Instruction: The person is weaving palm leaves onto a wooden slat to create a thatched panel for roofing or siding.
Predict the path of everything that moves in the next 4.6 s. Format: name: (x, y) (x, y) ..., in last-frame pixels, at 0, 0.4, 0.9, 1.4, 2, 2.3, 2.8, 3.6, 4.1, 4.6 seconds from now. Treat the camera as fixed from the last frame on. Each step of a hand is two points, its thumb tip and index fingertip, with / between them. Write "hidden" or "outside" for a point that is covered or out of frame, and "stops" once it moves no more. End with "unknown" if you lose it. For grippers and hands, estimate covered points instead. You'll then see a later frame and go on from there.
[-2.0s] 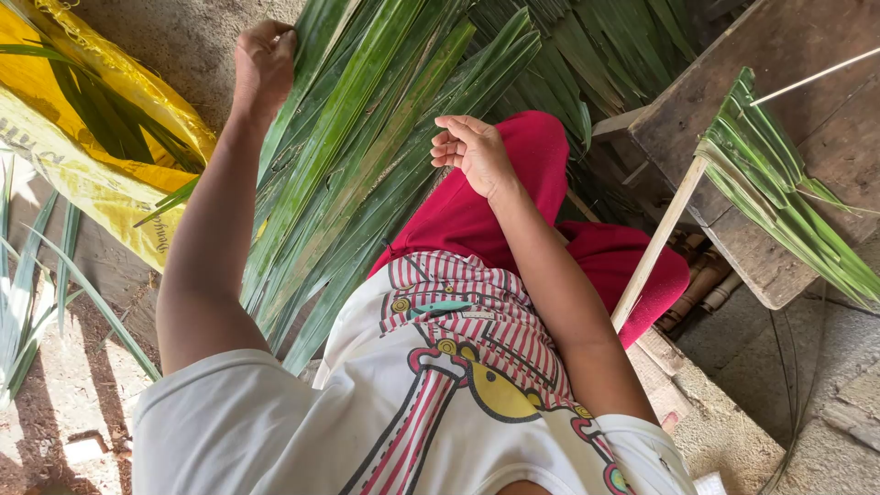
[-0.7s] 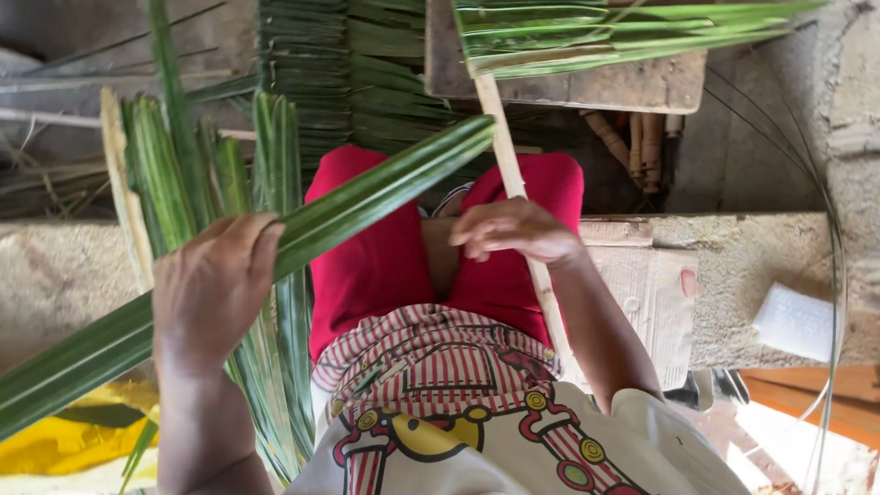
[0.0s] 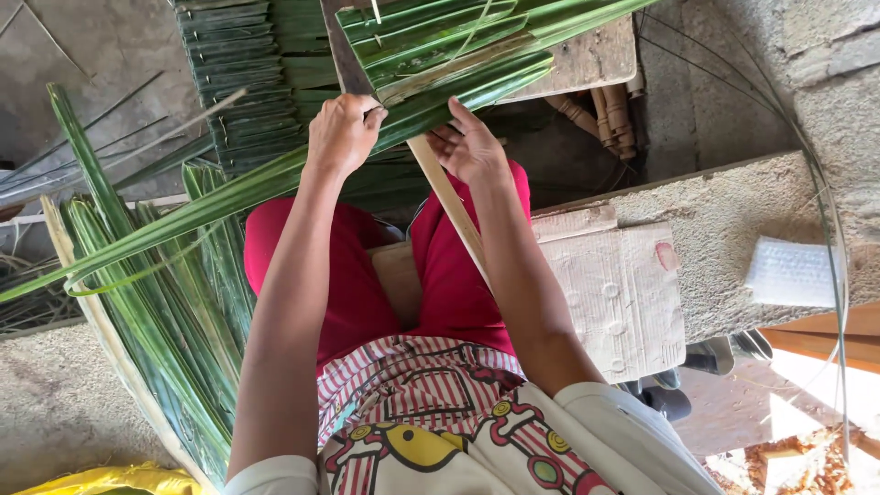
wooden slat with woven palm leaves: (425, 155) (420, 151) (414, 156) (416, 166) (399, 164) (400, 164) (394, 158) (384, 151) (388, 146) (386, 141)
long green palm leaf: (305, 165) (292, 170) (282, 173) (331, 170) (436, 109) (443, 108) (450, 110) (444, 101) (445, 90) (444, 88)
left hand: (378, 114)/(381, 115) (375, 111)/(369, 122) (359, 139)/(357, 136) (408, 113)/(394, 158) (393, 113)/(373, 144) (394, 115)/(396, 130) (383, 127)/(397, 116) (365, 137)/(399, 134) (366, 133)/(408, 135) (354, 131)/(402, 132)
right hand: (451, 97)/(445, 111) (429, 100)/(427, 108) (426, 102)/(426, 106) (425, 103)/(423, 113) (451, 118)/(437, 139) (490, 85)/(453, 108) (484, 85)/(483, 98) (470, 78)/(461, 92) (463, 60)/(464, 81) (460, 59)/(458, 74)

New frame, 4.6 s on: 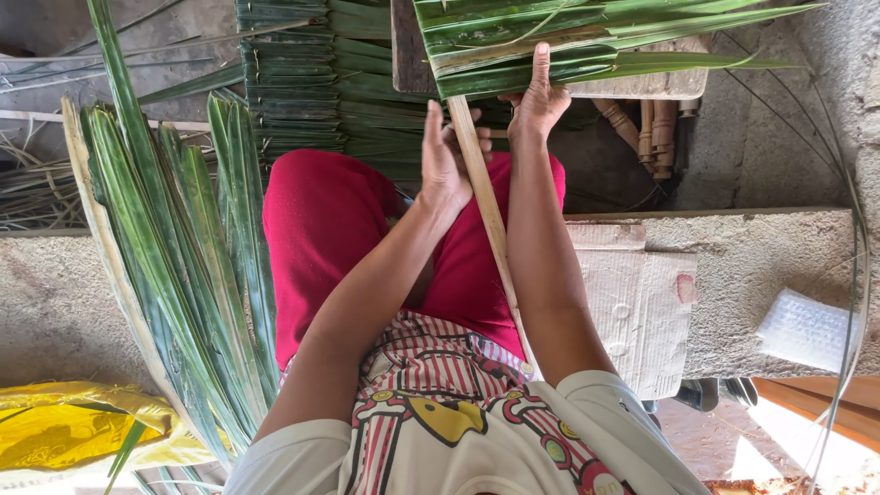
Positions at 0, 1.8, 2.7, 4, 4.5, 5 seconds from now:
wooden slat with woven palm leaves: (462, 118) (459, 112) (456, 116) (431, 128) (418, 101) (411, 100)
thin pale stitching strip: (547, 19) hidden (600, 122) outside stops
right hand: (546, 46)/(536, 63) (471, 52)/(470, 63) (471, 55)/(469, 61) (490, 43)/(485, 51) (507, 76)/(514, 66) (510, 86)/(516, 75)

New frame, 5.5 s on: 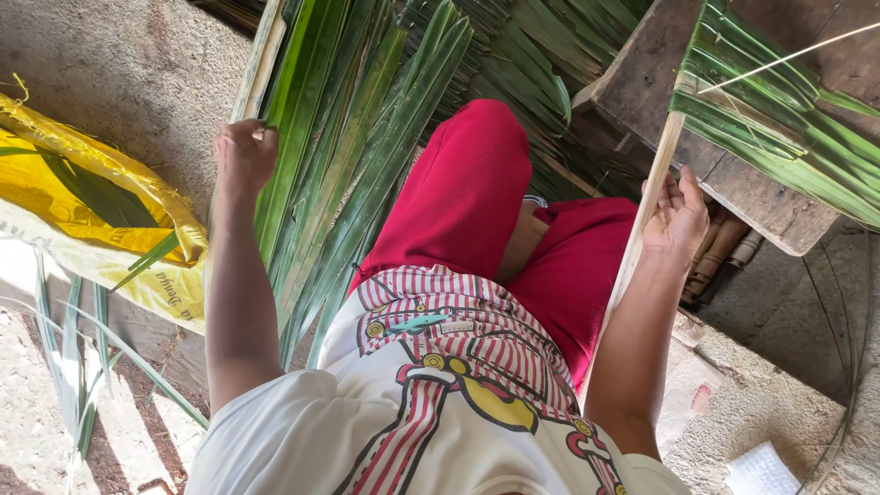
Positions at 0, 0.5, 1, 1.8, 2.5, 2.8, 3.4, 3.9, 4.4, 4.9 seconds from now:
wooden slat with woven palm leaves: (670, 136) (682, 143) (720, 165) (720, 165) (715, 183) (698, 178) (689, 179) (714, 178) (737, 174) (722, 164)
long green palm leaf: (286, 117) (320, 30) (533, 121) (594, 112) (595, 112) (583, 118) (718, 155) (725, 158) (696, 166) (693, 158)
left hand: (265, 128)/(268, 125) (273, 96)/(287, 43) (545, 138)/(608, 130) (631, 138)/(690, 133) (649, 138)/(648, 129) (654, 139)/(627, 141) (652, 133)/(630, 142) (662, 127)/(631, 136) (655, 146)/(663, 126) (648, 129)/(656, 148)
right hand: (691, 173)/(690, 169) (690, 174)/(686, 171) (677, 164)/(674, 162) (703, 152)/(685, 152) (698, 149)/(685, 156) (688, 146)/(677, 155) (671, 138)/(660, 157) (758, 161)/(702, 161) (705, 163)/(693, 164) (709, 156)/(693, 156)

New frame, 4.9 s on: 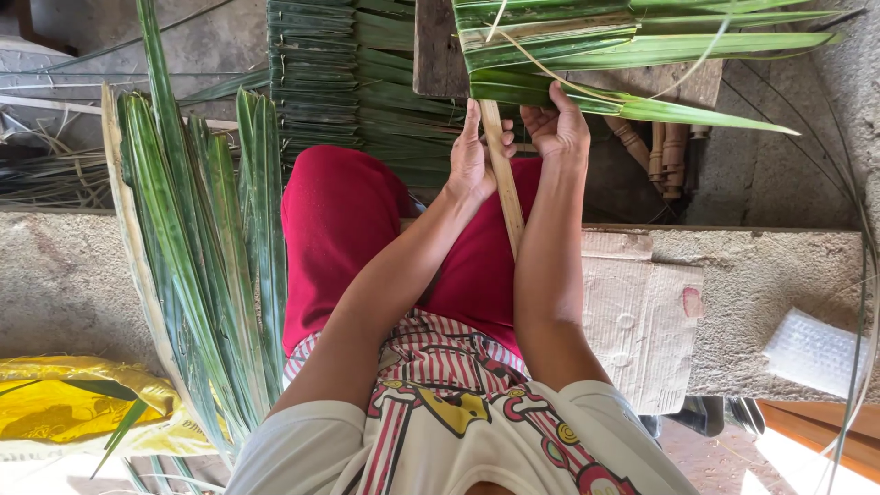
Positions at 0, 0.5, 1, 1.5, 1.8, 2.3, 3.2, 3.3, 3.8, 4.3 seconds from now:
wooden slat with woven palm leaves: (492, 124) (490, 117) (491, 113) (500, 113) (501, 112) (499, 106) (503, 101) (501, 102) (507, 107) (496, 109)
long green palm leaf: (543, 92) (545, 75) (543, 74) (552, 65) (559, 61) (561, 58) (557, 55) (558, 54) (564, 59) (552, 58)
thin pale stitching strip: (633, 99) (633, 99) (633, 99) (633, 99) (633, 99) (633, 99) (586, 65) (591, 73) (622, 73) (615, 72)
left hand: (469, 101)/(495, 108) (465, 96)/(496, 114) (462, 93)/(495, 108) (482, 55)/(466, 86) (481, 57)/(474, 83) (477, 40)/(461, 30) (468, 40)/(481, 23) (481, 50)/(491, 50) (449, 62)/(464, 52) (471, 76)/(476, 67)
right hand: (559, 81)/(549, 87) (561, 69)/(555, 73) (559, 67)/(554, 72) (560, 58)/(555, 67) (549, 56)/(538, 67) (511, 44)/(506, 57) (520, 34)/(512, 49) (519, 34)/(512, 51) (526, 39)/(518, 55) (516, 38)/(508, 56)

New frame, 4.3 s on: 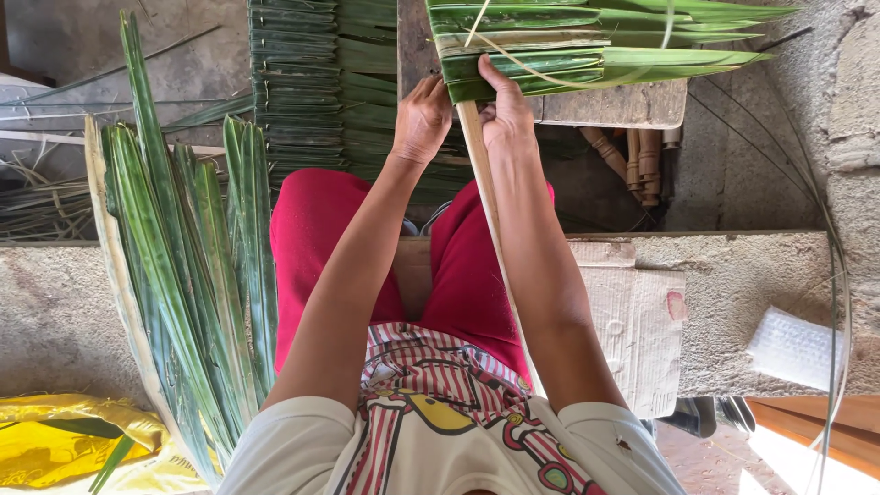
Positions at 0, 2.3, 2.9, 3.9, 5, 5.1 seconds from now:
wooden slat with woven palm leaves: (470, 124) (469, 144) (463, 140) (472, 166) (470, 143) (468, 145)
thin pale stitching strip: (577, 87) (514, 34) (460, 6) (510, 30) (562, 156) (556, 147)
left hand: (448, 93)/(453, 84) outside (459, 25)/(446, 7) (498, 93)/(511, 87) (556, 257)/(567, 264) (552, 261)/(563, 273)
right hand: (490, 56)/(484, 73) (478, 83)/(483, 97) (477, 87)/(476, 98) (482, 86)/(476, 94) (471, 73)/(487, 97) (474, 71)/(490, 94)

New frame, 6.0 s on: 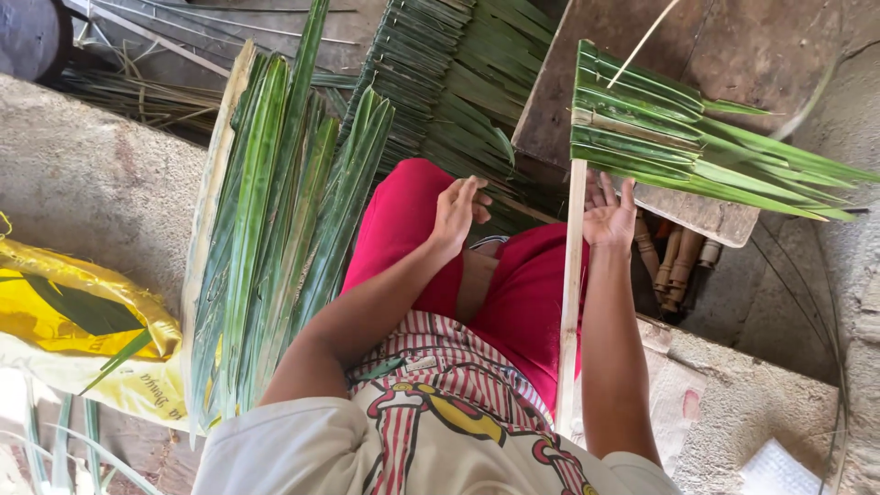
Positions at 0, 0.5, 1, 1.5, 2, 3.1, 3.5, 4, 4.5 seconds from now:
wooden slat with woven palm leaves: (577, 182) (591, 180) (600, 170) (606, 166) (601, 158) (600, 154) (596, 157) stops
long light green palm leaf: (256, 165) (256, 165) (256, 165) (256, 165) (266, 194) (311, 189) (310, 219) stops
left hand: (476, 181)/(488, 185) (514, 201)/(521, 208) (520, 192)/(527, 202) (313, 185)/(311, 171) (267, 207)/(250, 209) (294, 210)/(296, 196) (274, 194)/(244, 191) (254, 198)/(224, 187) unknown
right hand: (636, 176)/(607, 173) (604, 179)/(612, 169) (633, 169)/(627, 168) (631, 177)/(623, 171) (616, 167)/(611, 164) stops

